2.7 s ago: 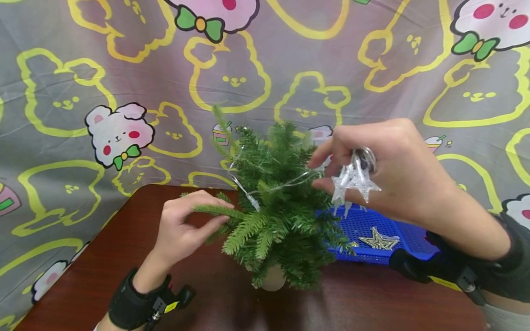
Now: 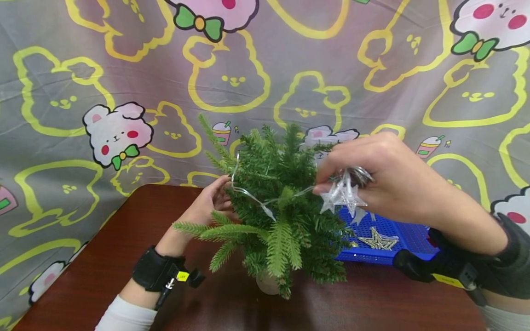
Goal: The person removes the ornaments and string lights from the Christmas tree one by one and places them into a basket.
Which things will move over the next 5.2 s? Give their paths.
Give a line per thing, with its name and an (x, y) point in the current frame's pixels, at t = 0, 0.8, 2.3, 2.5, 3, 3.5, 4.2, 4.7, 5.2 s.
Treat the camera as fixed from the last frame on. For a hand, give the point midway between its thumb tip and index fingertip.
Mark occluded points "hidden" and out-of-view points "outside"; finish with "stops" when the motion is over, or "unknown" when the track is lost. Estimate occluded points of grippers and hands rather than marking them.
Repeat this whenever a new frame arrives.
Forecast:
star string lights: (346, 190) (346, 189) (363, 176) (362, 175) (355, 176) (357, 184) (346, 182) (327, 195) (326, 202)
left hand: (232, 195) (238, 203) (241, 216) (241, 217) (243, 223) (246, 228) (252, 234) (239, 223) (217, 187)
right hand: (319, 187) (322, 186) (336, 171) (338, 172) (327, 174) (328, 180) (322, 173) (310, 193) (323, 199)

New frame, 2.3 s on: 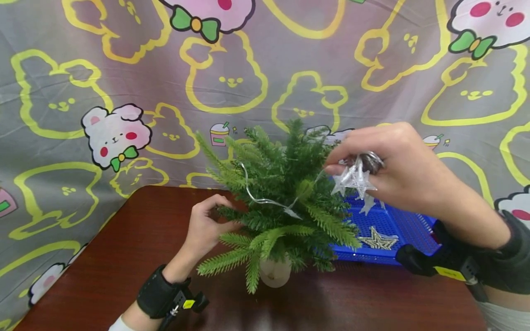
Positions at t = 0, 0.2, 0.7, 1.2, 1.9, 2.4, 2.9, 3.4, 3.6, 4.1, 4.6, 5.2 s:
star string lights: (358, 176) (357, 175) (349, 177) (352, 185) (340, 182) (322, 196) (322, 203) (320, 201) (319, 199) (325, 197) stops
left hand: (238, 217) (239, 218) (240, 224) (244, 229) (249, 234) (236, 224) (215, 188) (231, 191) (234, 193) (237, 193) (238, 189) (244, 185)
right hand: (331, 171) (333, 172) (322, 175) (322, 181) (317, 174) (306, 193) (318, 199) (320, 192) (321, 191) (327, 190) (327, 189) (319, 184)

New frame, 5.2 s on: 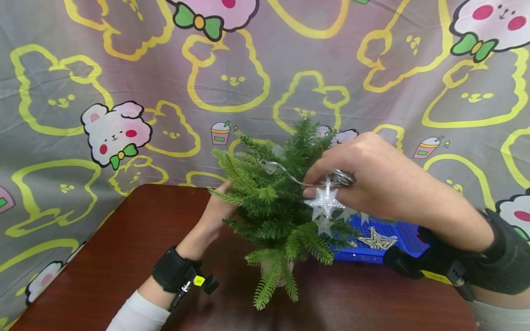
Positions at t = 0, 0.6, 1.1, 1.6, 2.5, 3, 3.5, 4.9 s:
star string lights: (328, 196) (331, 187) (336, 188) (345, 182) (356, 166) (341, 144) (322, 132) (287, 166)
small artificial Christmas tree: (279, 205) (278, 194) (282, 196) (285, 196) (282, 196) (282, 196) (282, 197) (278, 199)
left hand: (246, 184) (230, 192) (237, 201) (237, 203) (236, 207) (237, 208) (238, 211) (226, 200)
right hand: (324, 184) (323, 174) (331, 178) (329, 170) (319, 159) (315, 137) (301, 130) (291, 164)

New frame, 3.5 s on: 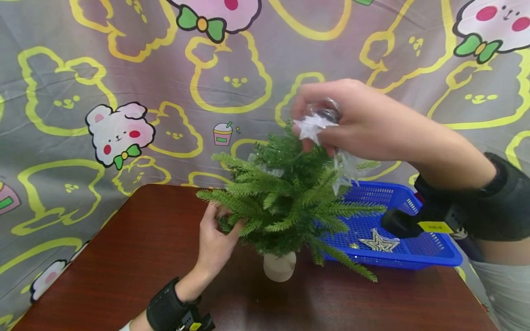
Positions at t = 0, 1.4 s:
star string lights: (323, 133) (288, 167)
left hand: (239, 212) (227, 201)
right hand: (302, 132) (292, 165)

